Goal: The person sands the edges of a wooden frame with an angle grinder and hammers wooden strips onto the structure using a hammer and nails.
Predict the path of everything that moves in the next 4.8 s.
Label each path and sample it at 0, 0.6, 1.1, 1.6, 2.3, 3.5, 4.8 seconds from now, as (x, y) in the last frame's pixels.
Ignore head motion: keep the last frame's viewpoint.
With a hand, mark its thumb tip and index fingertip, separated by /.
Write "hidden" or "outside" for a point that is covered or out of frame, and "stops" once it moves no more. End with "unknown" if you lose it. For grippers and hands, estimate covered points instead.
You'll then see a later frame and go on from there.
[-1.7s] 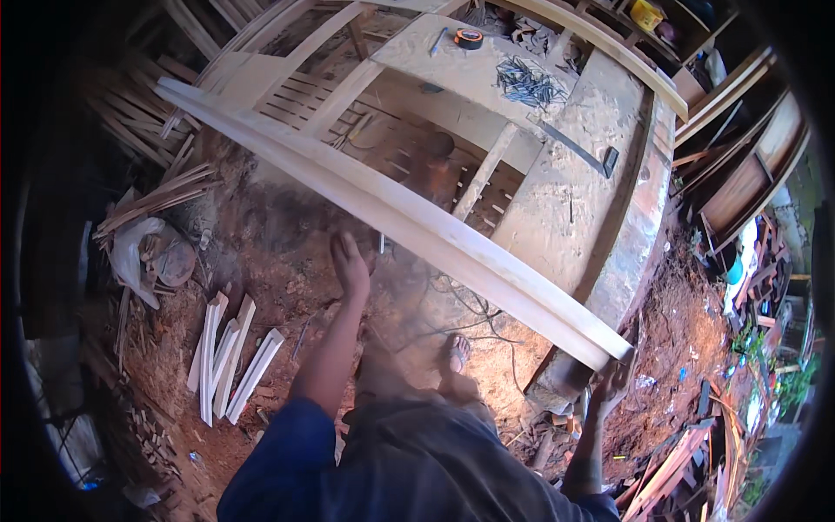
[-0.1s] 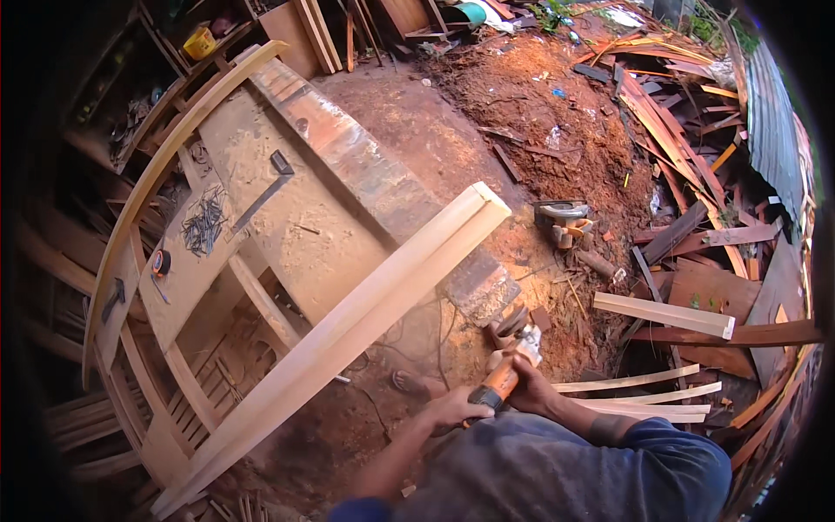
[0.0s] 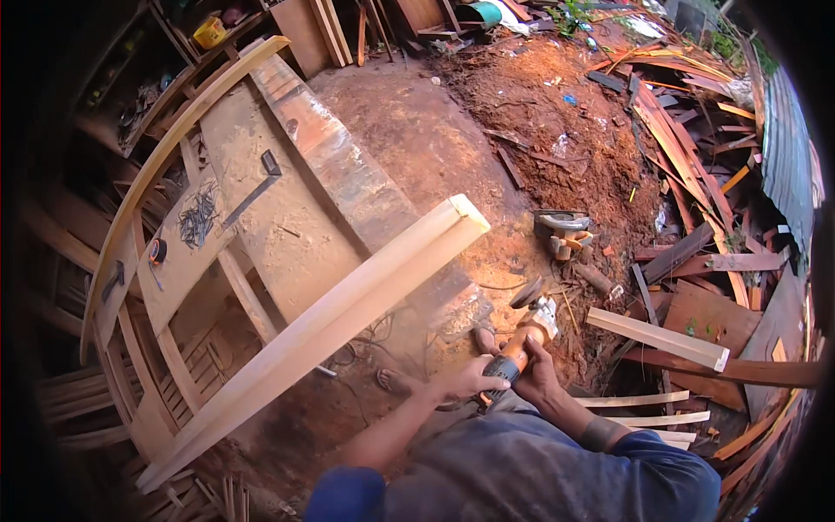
orange angle grinder: (517, 350) (582, 223) (529, 210) (530, 219) (561, 245) (305, 432) (333, 508)
long pale rebated plank: (317, 334) (317, 334) (317, 334) (298, 349) (202, 340) stops
left hand: (507, 389)/(504, 368) (579, 317)/(580, 271) (471, 265)/(453, 254) (355, 267)/(349, 270) (452, 266)/(439, 255) (358, 484)/(347, 477) outside
right hand: (534, 332)/(509, 339) (559, 234)/(555, 235) (521, 224)/(517, 210) (522, 232)/(521, 224) (549, 255)/(547, 244) (307, 496)/(303, 472) (337, 515)/(329, 503)

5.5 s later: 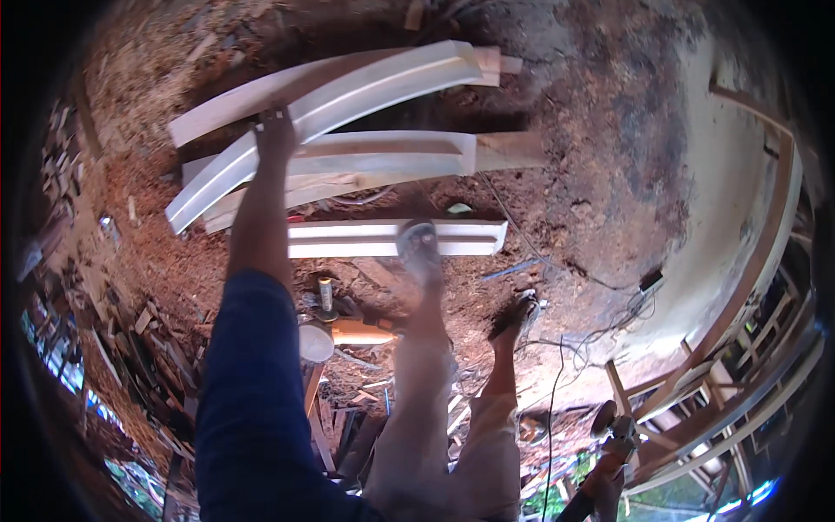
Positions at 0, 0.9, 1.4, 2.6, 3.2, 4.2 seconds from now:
orange angle grinder: (607, 463) (558, 495) (554, 487) outside outside (611, 518)
short pale rebated plank: (313, 115) (506, 332) (684, 395) (679, 418) stops
left hand: (312, 140)/(304, 101) (444, 426)/(445, 382) (656, 500)/(706, 465) outside outside (670, 488)/(672, 483)
right hand: (602, 479)/(613, 467) (554, 494)/(559, 490) (557, 488)/(552, 484) outside outside (613, 519)/(613, 514)

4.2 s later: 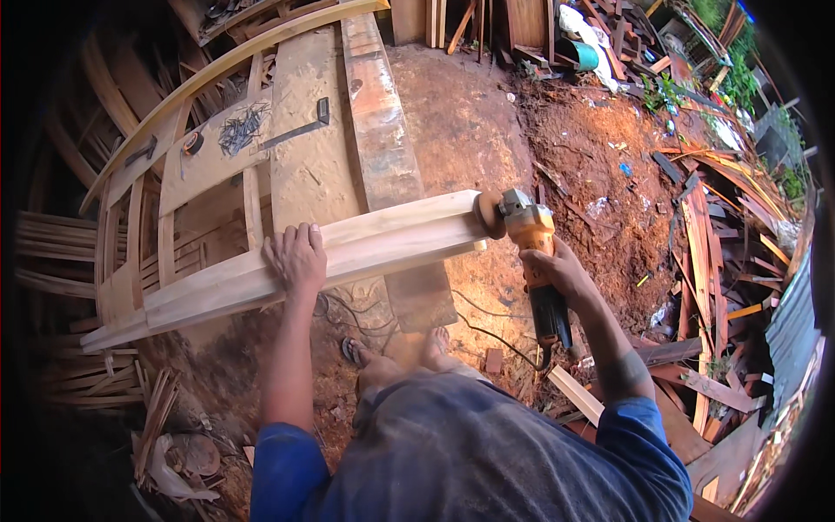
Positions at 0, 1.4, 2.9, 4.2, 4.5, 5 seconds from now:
orange angle grinder: (534, 248) (543, 264) (597, 327) (593, 275) (568, 258) (566, 250)
short pale rebated plank: (320, 253) (303, 249) (264, 245) (346, 244) (340, 248) (343, 255)
left hand: (314, 227)/(308, 234) (236, 239)/(230, 262) (184, 203)/(181, 207) (281, 293)/(294, 243) (303, 286)/(291, 229) (305, 285)/(292, 231)
right hand: (526, 249)/(527, 241) (537, 268)/(539, 254) (590, 334)/(591, 327) (587, 278)/(591, 267) (561, 258)/(563, 246) (559, 252)/(561, 240)

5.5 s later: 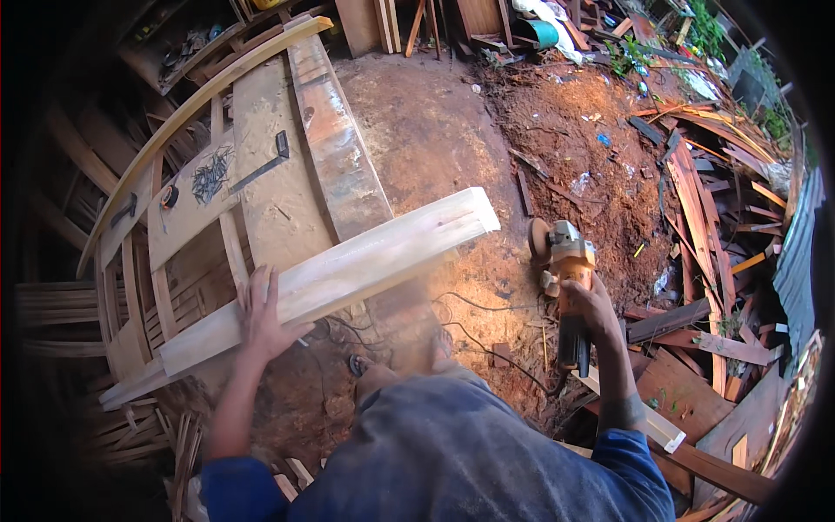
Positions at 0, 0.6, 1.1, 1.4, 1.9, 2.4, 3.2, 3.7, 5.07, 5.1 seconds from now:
orange angle grinder: (574, 278) (460, 226) (216, 303) (193, 388) (256, 426) (270, 297) (264, 283) hidden hidden hidden
short pale rebated plank: (329, 279) (282, 299) (282, 299) (282, 299) (282, 299) (282, 299) (282, 299) (282, 299) (310, 319) (314, 325)
left hand: (314, 326)/(285, 270) (448, 386)/(446, 352) (230, 419)/(211, 402) (198, 448)/(192, 431) (249, 421)/(253, 421) (265, 315)/(258, 315) (281, 331)/(266, 326) (270, 377)/(266, 383) (302, 302)/(288, 336) (312, 311)/(301, 347)
right hand: (564, 281)/(566, 272) (413, 260)/(428, 243) (173, 369)/(175, 348) (165, 420)/(164, 400) (233, 417)/(235, 401) (295, 424)/(306, 414) (425, 427)/(436, 424) (570, 336)/(570, 337) (361, 47)/(352, 36) (350, 46)/(341, 35)

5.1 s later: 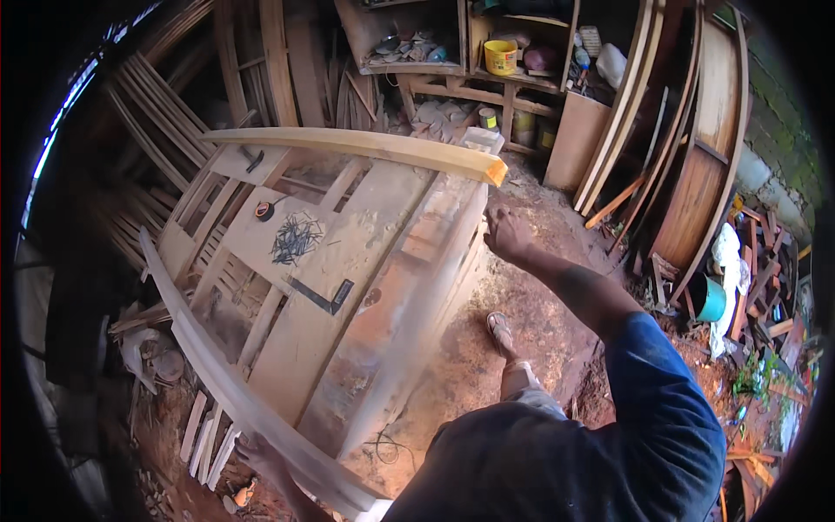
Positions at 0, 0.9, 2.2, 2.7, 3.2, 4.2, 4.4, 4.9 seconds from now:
long pale rebated plank: (196, 350) (196, 350) (196, 350) (196, 350) (229, 382) (227, 356) (231, 361) (195, 317)
short pale rebated plank: (261, 424) (263, 428) (289, 341) (373, 285) (396, 267) (383, 274) (381, 280) (372, 293)
long yellowish plank: (363, 144) (369, 138) (337, 126) stops
left hand: (256, 430)/(235, 436) (306, 472)/(294, 492) (335, 358)/(342, 372) (361, 285)/(368, 289) (310, 424)/(309, 437) (353, 444)/(317, 455) (350, 441)/(313, 458) (354, 316)/(323, 305)
right hand: (488, 242)/(494, 216) (497, 163)/(501, 160) (369, 342)/(373, 338) (512, 229)/(516, 216) (502, 207)/(518, 207) (485, 215)/(507, 219) (484, 218)/(507, 220) (474, 214)/(490, 203)

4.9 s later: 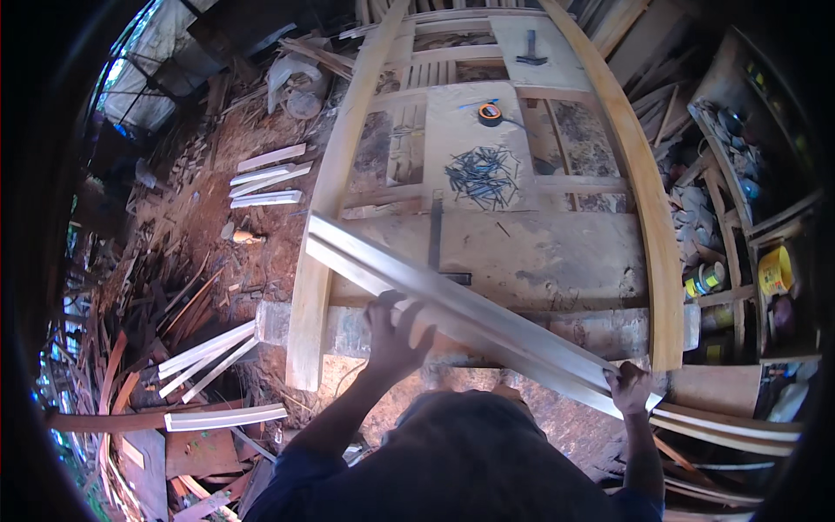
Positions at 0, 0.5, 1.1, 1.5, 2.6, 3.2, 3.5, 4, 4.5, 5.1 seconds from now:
short pale rebated plank: (470, 317) (510, 269) (553, 297) (593, 302) (550, 314) (509, 326) stops
claw hammer: (531, 50) (531, 50) (531, 50) (531, 50) (531, 50) (534, 52) (532, 54) (594, 39) (691, 126) (740, 186)
small bunch of nails: hidden hidden hidden hidden hidden (493, 175) (475, 185) (457, 222) (453, 218) (644, 159)
left hand: (429, 330)/(417, 299) (462, 285)/(454, 259) (447, 331)/(463, 278) (590, 294)/(588, 262) (611, 281)/(601, 272) (524, 206)/(502, 192) (473, 188)/(460, 204) (452, 227)/(451, 237) (434, 216)/(434, 214) (624, 154)/(634, 155)
right hand: (603, 372)/(621, 379) (633, 300)/(660, 283) (623, 425)/(637, 420) (640, 447)/(650, 443) (682, 163)/(679, 158) (542, 57)/(531, 48) (536, 52)/(525, 50) (603, 46)/(602, 43) (700, 141)/(701, 141) (733, 205)/(735, 208)

